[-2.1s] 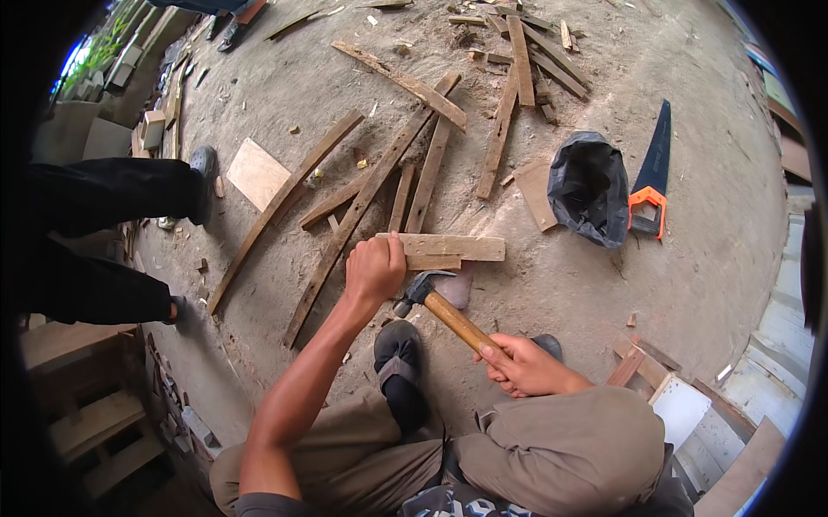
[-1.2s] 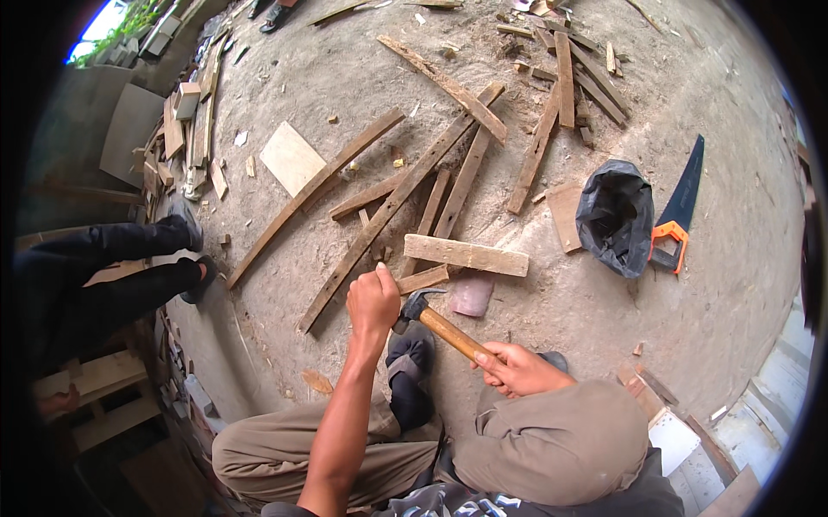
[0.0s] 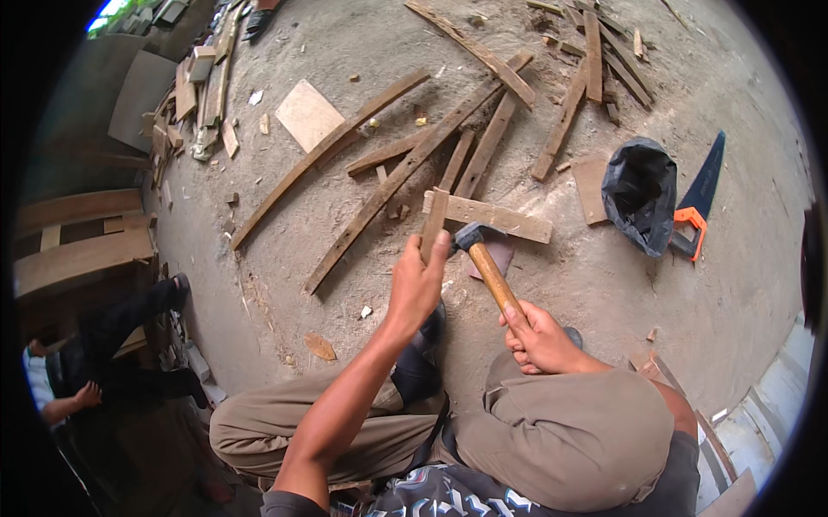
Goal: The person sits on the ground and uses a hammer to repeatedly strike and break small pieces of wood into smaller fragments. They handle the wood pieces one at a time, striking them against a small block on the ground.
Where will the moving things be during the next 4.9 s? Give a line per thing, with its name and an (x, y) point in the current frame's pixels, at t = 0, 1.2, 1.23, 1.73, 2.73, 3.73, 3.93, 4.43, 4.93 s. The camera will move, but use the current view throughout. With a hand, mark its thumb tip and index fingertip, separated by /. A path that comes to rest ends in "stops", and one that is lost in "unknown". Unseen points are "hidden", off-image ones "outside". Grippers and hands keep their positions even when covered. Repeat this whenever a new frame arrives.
claw hammer with wooden handle: (492, 275) (633, 253) (633, 253) (587, 217) (547, 195) (674, 183) (683, 210) (638, 222) (563, 219)
short brown wood slat: (433, 227) (465, 187) (465, 187) (468, 192) (466, 205) (475, 205) (492, 211) (498, 130) (520, 128)
left hand: (441, 233)/(431, 250) (466, 182)/(491, 219) (466, 182)/(492, 219) (457, 184)/(497, 217) (451, 202)/(502, 213) (465, 202)/(508, 213) (493, 203)/(522, 222) (506, 154)/(483, 146) (488, 190)/(484, 184)
right hand: (508, 303)/(503, 321) (625, 284)/(621, 304) (622, 282)/(619, 304) (570, 242)/(570, 242) (557, 219)/(561, 208) (653, 203)/(654, 206) (658, 222)/(657, 227) (612, 235)/(612, 242) (552, 244)/(554, 254)

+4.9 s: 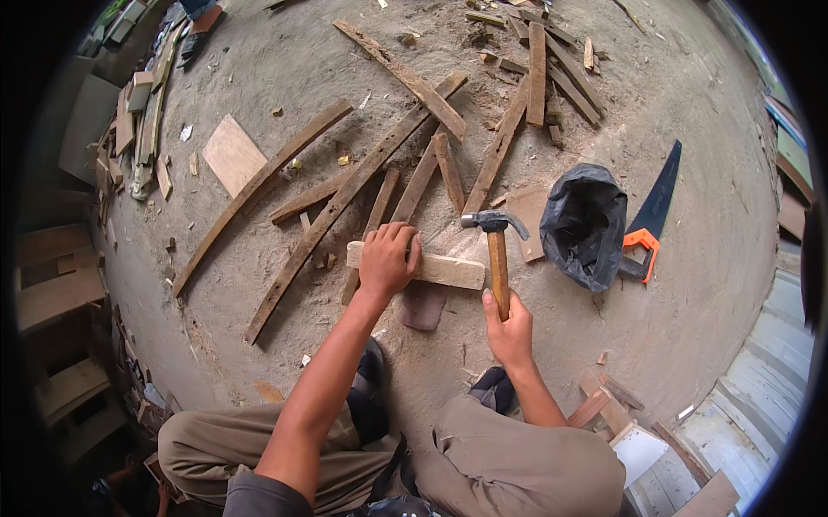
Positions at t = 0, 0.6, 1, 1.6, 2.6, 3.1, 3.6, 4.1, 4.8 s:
claw hammer with wooden handle: (498, 265) (480, 248) (445, 228) (304, 271) outside outside outside (319, 501) (458, 285)
pale rectangular wood block: (417, 265) (416, 267) (350, 260) (337, 267) stops
wooden stool with plywood top: hidden hidden (285, 510) (285, 510) (285, 510) (274, 503) outside outside (392, 384)
left hand: (417, 238)/(413, 231) (431, 255)/(418, 257) (380, 270)/(355, 251) (269, 303)/(259, 302) outside/(249, 514) (260, 505)/(273, 507) outside unknown
right hand: (486, 295)/(491, 301) (481, 283)/(492, 261) (454, 266)/(462, 239) (327, 293)/(325, 282) outside outside outside (328, 515)/(351, 495) (433, 300)/(424, 301)

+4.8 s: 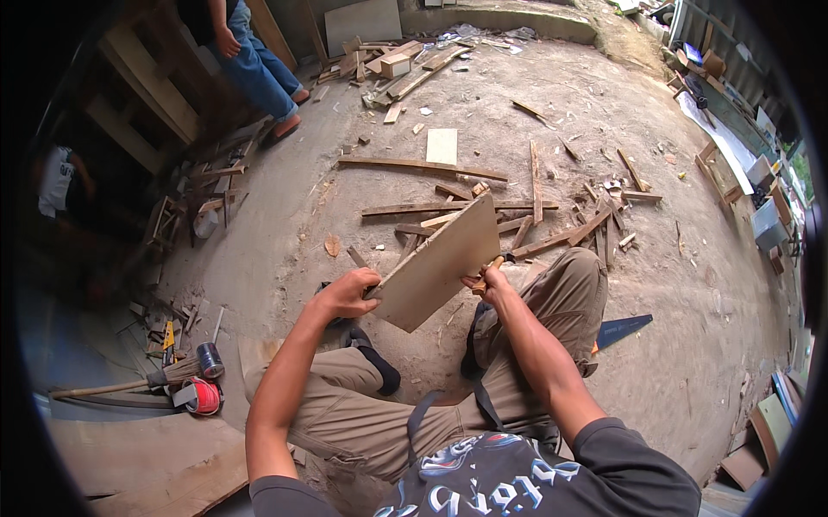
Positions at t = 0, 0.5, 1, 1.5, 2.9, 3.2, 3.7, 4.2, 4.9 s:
claw hammer with wooden handle: (490, 269) (499, 265) (499, 256) (494, 260) (472, 239) (483, 245) (469, 247) (466, 238) (442, 229)
wooden stool with plywood top: (436, 264) (439, 283) (451, 292) (456, 305) (323, 307) (264, 302) (246, 320) (242, 348) (241, 374)
dark wooden leg frame of nailed slats: hidden (421, 235) (433, 236) (438, 235) (433, 238) (436, 239) (432, 239) (434, 234) (407, 230)
left hand: (374, 301)/(379, 284) (382, 329)/(388, 314) (414, 355)/(412, 341) (467, 319)/(454, 288) (259, 321)/(261, 317) (193, 329)/(197, 323) (224, 382)/(233, 370) (254, 400)/(259, 395) (290, 330)/(298, 330)
right hand: (477, 262)/(470, 265) (486, 262)/(484, 264) (490, 257)/(487, 260) (484, 268)/(479, 275) (458, 234)/(460, 251) (466, 237)/(466, 251) (461, 229)/(461, 237) (460, 226)/(459, 234) (432, 226)/(432, 234)

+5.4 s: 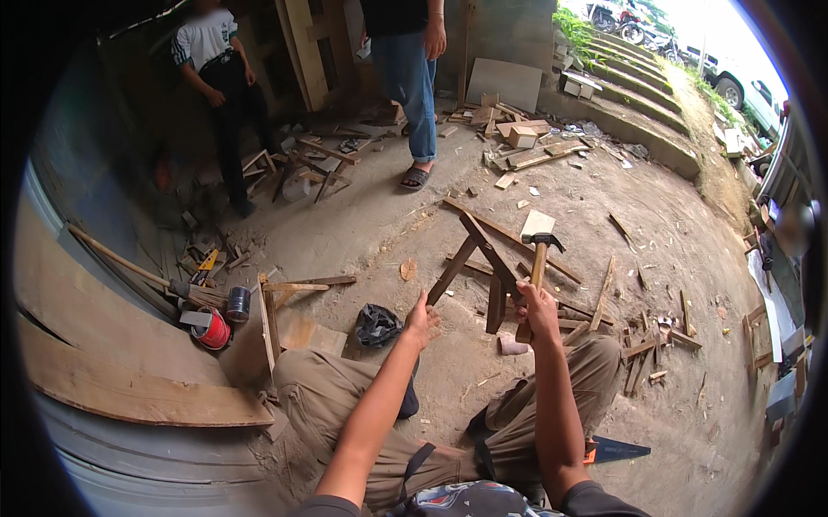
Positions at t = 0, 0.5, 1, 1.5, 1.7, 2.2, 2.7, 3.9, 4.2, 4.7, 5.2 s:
claw hammer with wooden handle: (538, 271) (552, 316) (560, 325) (568, 337) (565, 331) (520, 357) (511, 369) (508, 387) (512, 386) (530, 394) (573, 401)
dark wooden leg frame of nailed slats: (489, 256) (505, 311) (517, 303) (504, 299) (489, 296) (470, 276) (480, 258) (494, 273) (493, 281) (516, 301) (544, 313)
left hand: (426, 290)/(434, 308) (465, 266)/(474, 275) (498, 285)/(525, 300) (506, 279)/(512, 306) (493, 275)/(496, 302) (472, 259)/(480, 266) (499, 265)/(495, 256) (508, 286)/(508, 278) (506, 290)/(504, 291) (496, 277)/(506, 298) (519, 313)/(509, 287)
right hand: (521, 284)/(521, 293) (535, 334)/(538, 337) (543, 343)/(543, 342) (555, 341)/(550, 349) (547, 343)/(548, 347) (521, 386)/(521, 380) (517, 389)/(507, 391) (512, 410)/(507, 412) (517, 410)/(512, 413) (541, 421)/(540, 426) (581, 431)/(581, 426)

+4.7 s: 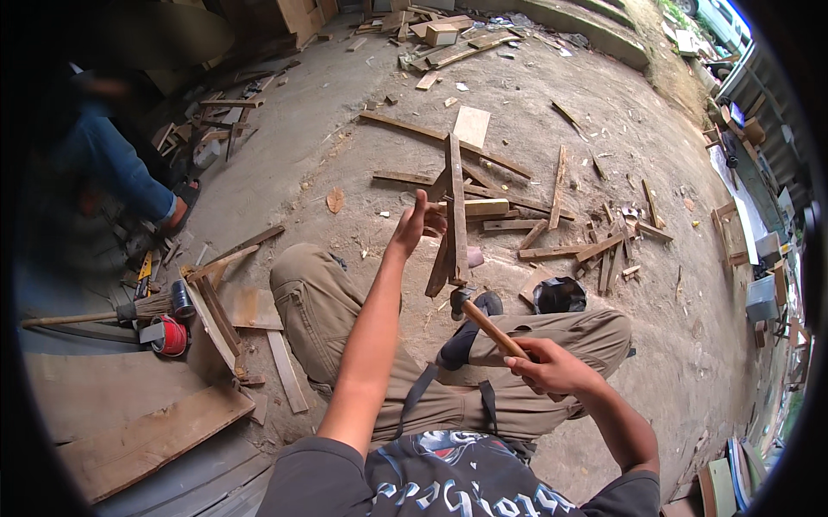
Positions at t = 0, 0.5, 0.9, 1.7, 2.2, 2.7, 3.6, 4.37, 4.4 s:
claw hammer with wooden handle: (492, 330) (544, 332) (539, 350) (552, 306) (552, 257) (546, 298) (504, 335) (489, 344) (488, 343)
dark wooden leg frame of nailed slats: (455, 213) (492, 219) (484, 231) (431, 205) (440, 220) (442, 224) (414, 207) (409, 199) (410, 201)
left hand: (424, 191)/(443, 211) (463, 224)/(445, 195) (457, 215)/(448, 207) (425, 164)/(409, 162) (417, 207)/(416, 215) (424, 191)/(413, 196) (399, 158)/(397, 160) (400, 135)/(398, 140) (402, 139)/(400, 144)
right hand: (510, 361)/(511, 364) (559, 369)/(558, 359) (566, 379)/(561, 389) (565, 344)/(571, 325) (564, 305)/(572, 284) (560, 344)/(564, 318) (527, 353)/(514, 364) (507, 372)/(513, 388) (504, 373)/(504, 388)

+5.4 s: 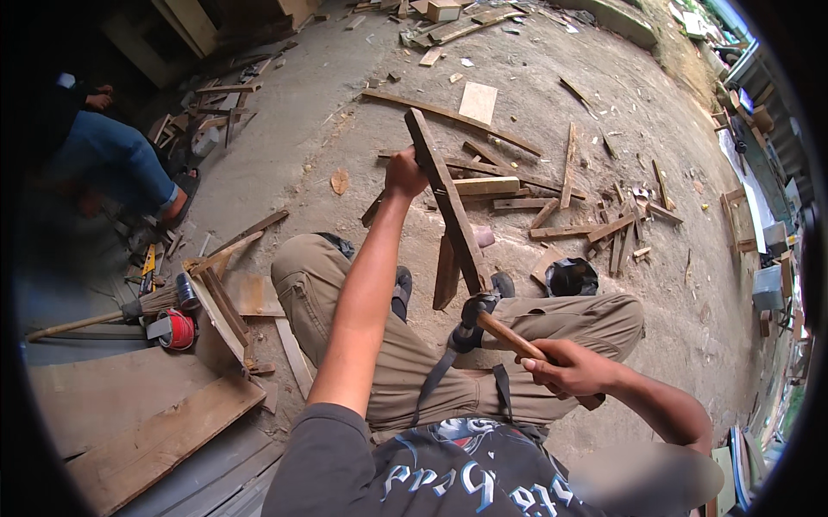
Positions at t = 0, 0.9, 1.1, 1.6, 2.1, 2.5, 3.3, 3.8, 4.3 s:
claw hammer with wooden handle: (510, 337) (489, 344) (518, 316) (560, 259) (583, 201) (571, 220) (574, 245) (575, 251) (607, 236)
dark wooden leg frame of nailed slats: (448, 203) (441, 225) (447, 212) (455, 200) (498, 213) (528, 247) (463, 230) (469, 202) (464, 198)
left hand: (438, 156)/(427, 156) (432, 184)/(424, 176) (427, 183)/(421, 168) (435, 182)/(431, 174) (422, 205)/(409, 206) (525, 253)/(527, 222) (494, 200)/(488, 197) (498, 196)/(480, 176) (503, 199)/(483, 169)
right hand: (524, 362)/(529, 373) (506, 367)/(513, 361) (535, 347)/(537, 331) (571, 296)/(582, 280) (593, 236)/(604, 225) (590, 253)/(598, 238) (585, 240)/(565, 246) (555, 258)/(558, 263) (627, 178)/(618, 217)

